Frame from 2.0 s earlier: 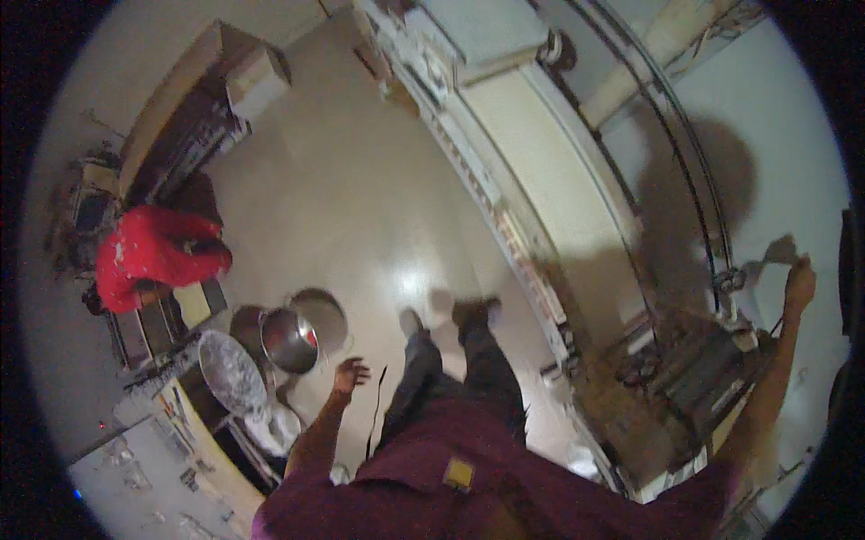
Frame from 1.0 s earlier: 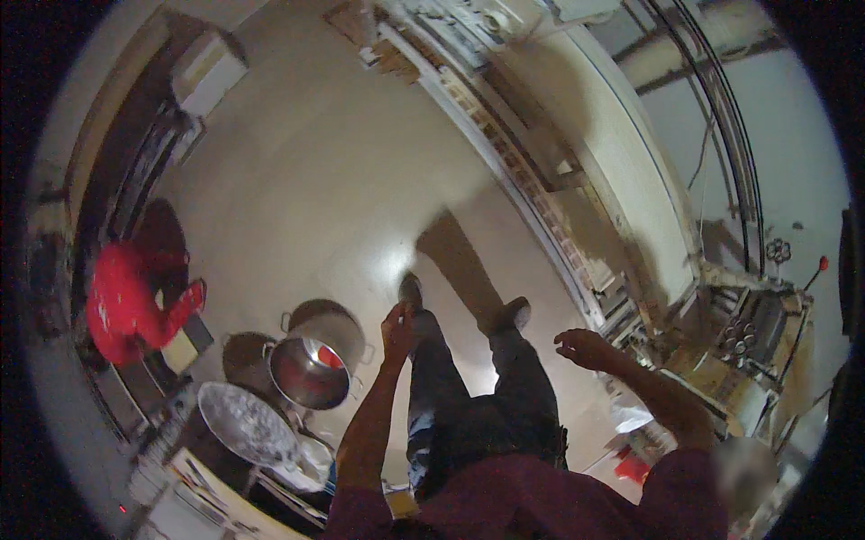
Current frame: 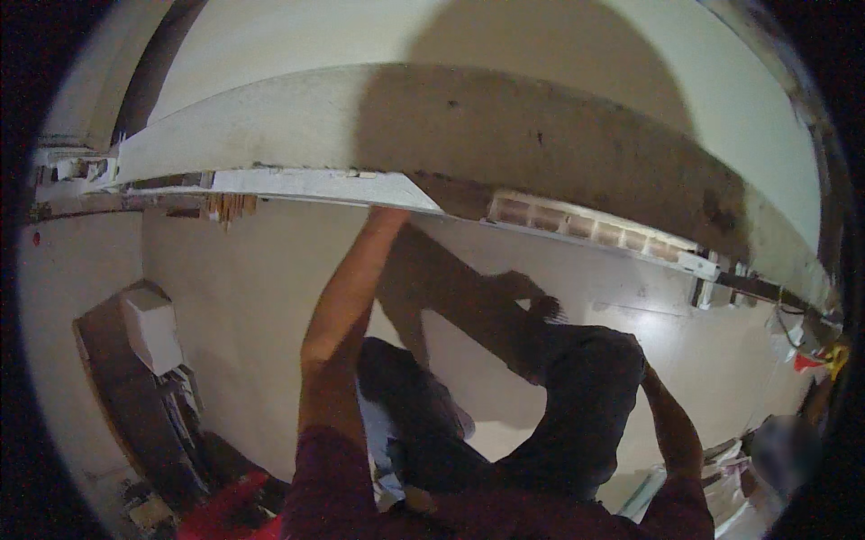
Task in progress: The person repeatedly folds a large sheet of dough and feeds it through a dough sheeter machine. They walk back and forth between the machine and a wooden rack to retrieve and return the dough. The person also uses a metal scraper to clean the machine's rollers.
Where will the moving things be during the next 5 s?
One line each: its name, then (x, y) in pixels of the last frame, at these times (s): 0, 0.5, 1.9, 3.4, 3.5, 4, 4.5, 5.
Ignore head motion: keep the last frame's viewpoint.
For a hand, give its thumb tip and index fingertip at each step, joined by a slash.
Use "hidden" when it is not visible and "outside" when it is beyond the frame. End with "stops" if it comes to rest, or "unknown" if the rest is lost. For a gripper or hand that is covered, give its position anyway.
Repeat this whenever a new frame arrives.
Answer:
slatted wooden tray with folded dough sheet: (568, 223) (568, 223) (547, 184) (593, 196) (586, 189) (526, 219) (459, 272) (434, 261)
left hand: (431, 163)/(415, 143) (509, 238)/(508, 228) (389, 193)/(394, 195) (382, 183)/(375, 172) (392, 179)/(383, 172) (382, 226)/(383, 219) (373, 298)/(377, 286) (379, 298)/(385, 284)
right hand: (608, 348)/(603, 340) (596, 308)/(591, 305) (697, 209)/(692, 211) (716, 208)/(694, 202) (715, 212)/(696, 203) (707, 259)/(691, 247) (686, 306)/(675, 292) (582, 195)/(585, 190)

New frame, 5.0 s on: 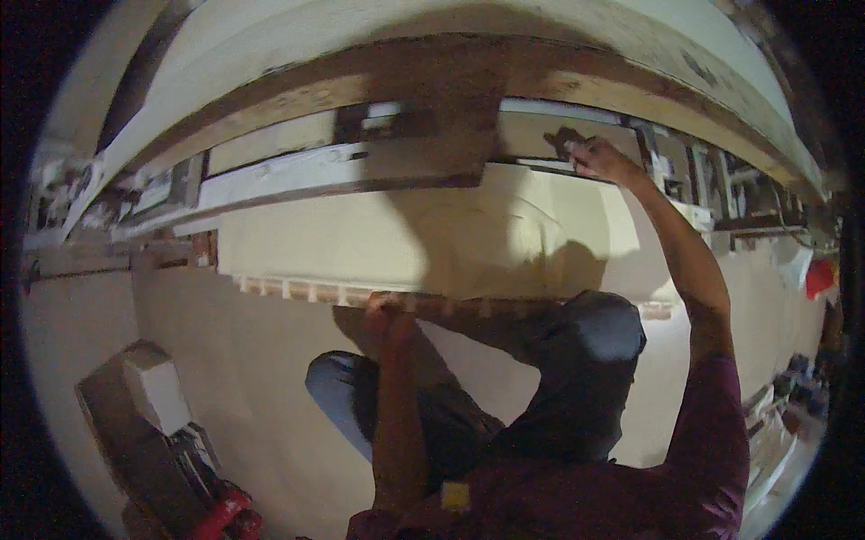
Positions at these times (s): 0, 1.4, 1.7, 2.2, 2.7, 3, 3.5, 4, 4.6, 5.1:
slatted wooden tray with folded dough sheet: (439, 250) (478, 435) outside outside (768, 469) (787, 437) (823, 360) hidden hidden hidden
left hand: (385, 304)/(388, 289) (379, 495)/(394, 457) outside outside outside/(693, 505) (745, 521)/(747, 496) (804, 421)/(799, 413) unknown
right hand: (581, 153)/(580, 151) (654, 346)/(662, 345) (687, 492)/(677, 483) (738, 495)/(732, 484) (808, 416)/(809, 402) (816, 385)/(811, 380) (831, 303)/(829, 298) unknown

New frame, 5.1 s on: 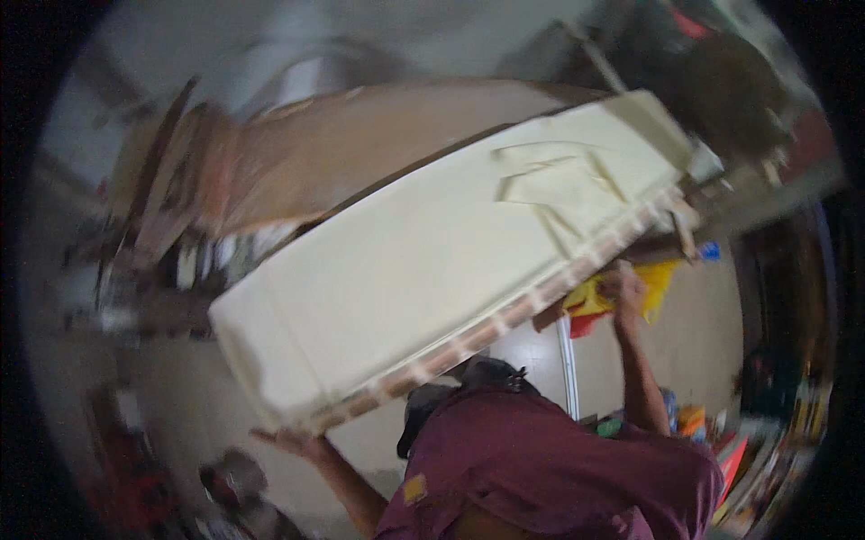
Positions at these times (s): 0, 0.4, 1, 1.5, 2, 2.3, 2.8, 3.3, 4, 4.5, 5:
slatted wooden tray with folded dough sheet: (453, 256) (450, 254) (459, 237) (436, 255) (464, 215) (460, 195) (467, 176) (448, 186) (466, 183) (482, 178) (482, 178)
empty slatted wooden tray: (572, 263) (572, 263) (572, 263) (572, 263) (572, 263) (572, 263) (572, 263) (572, 263) (572, 263) (572, 263) (586, 277)
left hand: (256, 437)/(266, 394) (237, 389)/(250, 355) (219, 350)/(230, 314) (202, 376)/(210, 320) (233, 348)/(236, 305) (218, 309)/(217, 282) (258, 298)/(266, 287) (243, 292)/(240, 282) (216, 251)/(206, 242) (215, 262)/(200, 251) (320, 360)/(306, 347)
right hand: (622, 266)/(616, 275) (601, 249)/(578, 240) (605, 233)/(596, 227) (544, 304)/(534, 297) (527, 289)/(518, 282) (528, 273)/(519, 264) (506, 264)/(489, 268) (454, 279)/(442, 287) (433, 335)/(446, 346) (575, 311)/(577, 315) (605, 256)/(606, 257)

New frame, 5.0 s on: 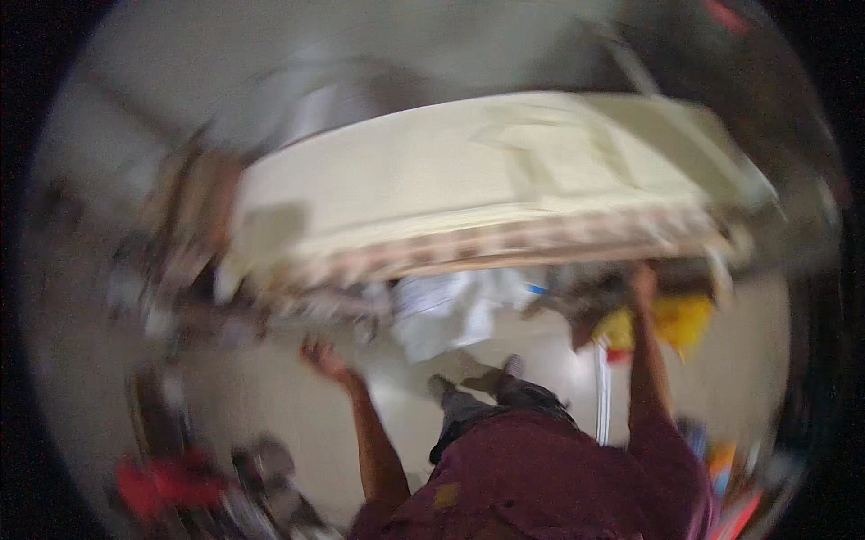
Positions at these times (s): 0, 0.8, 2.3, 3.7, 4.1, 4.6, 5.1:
empty slatted wooden tray: (615, 286) (612, 277) (362, 402) (257, 336) (270, 322) (285, 307) (300, 292)
left hand: (320, 347)/(312, 335) (245, 268)/(247, 263) (322, 441)/(324, 438) (214, 347)/(215, 346) (232, 302)/(237, 301) (229, 326)/(234, 326) (207, 350)/(211, 350)
right hand: (638, 263)/(641, 265) (645, 298)/(651, 291) (364, 408)/(370, 402) (257, 344)/(258, 342) (264, 305)/(267, 308) (275, 373)/(277, 375) (263, 420)/(264, 422)

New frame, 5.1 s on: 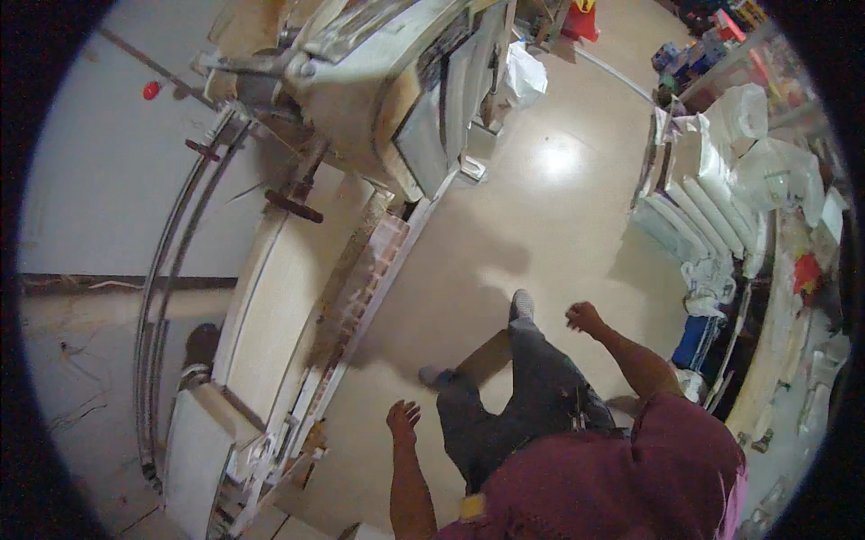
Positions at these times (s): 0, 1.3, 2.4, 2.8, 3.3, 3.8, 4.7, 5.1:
clean narrow metal plate: (432, 121) (462, 103) (384, 467) (356, 498) (386, 493) (382, 502) (321, 469) (308, 465)
narrow metal plate with dough crumbs: hidden hidden hidden hidden (277, 463) (285, 464) (314, 485) (322, 497)
left hand: (402, 404)/(403, 401) (468, 390)/(457, 384) (384, 489)/(390, 479) (358, 512)/(361, 506) (279, 472)/(284, 467) (294, 474)/(298, 473) (348, 510)/(353, 509) (355, 524)/(359, 522)
right hand: (568, 314)/(569, 319) (430, 67)/(433, 82) (441, 525)/(439, 513) (383, 531)/(379, 524) (411, 525)/(415, 520) (404, 530)/(407, 526) (344, 484)/(341, 480) (328, 475)/(325, 471)

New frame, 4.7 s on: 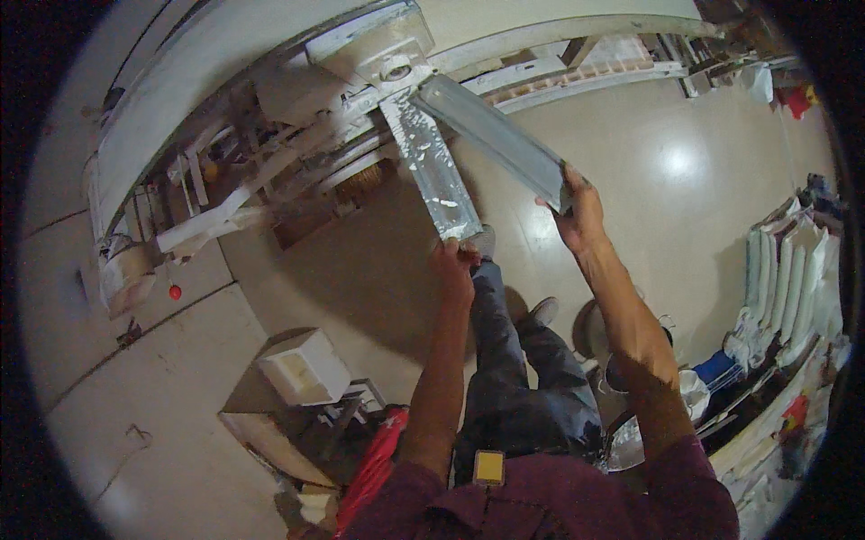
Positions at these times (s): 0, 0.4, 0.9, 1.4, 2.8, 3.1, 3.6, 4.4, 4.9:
clean narrow metal plate: (493, 138) (466, 123) (456, 123) hidden hidden hidden hidden hidden hidden
narrow metal plate with dough crumbs: (432, 165) (398, 204) (392, 209) (405, 181) (443, 105) (711, 96) hidden hidden hidden
left hand: (453, 242)/(461, 245) (418, 280)/(425, 281) (409, 290)/(417, 286) (380, 304)/(396, 306) (470, 134)/(441, 213) unknown
right hand: (571, 167)/(553, 164) (541, 140)/(526, 137) (525, 146)/(510, 146) (422, 126)/(406, 137) (491, 192)/(425, 68) (650, 156)/(661, 34) unknown

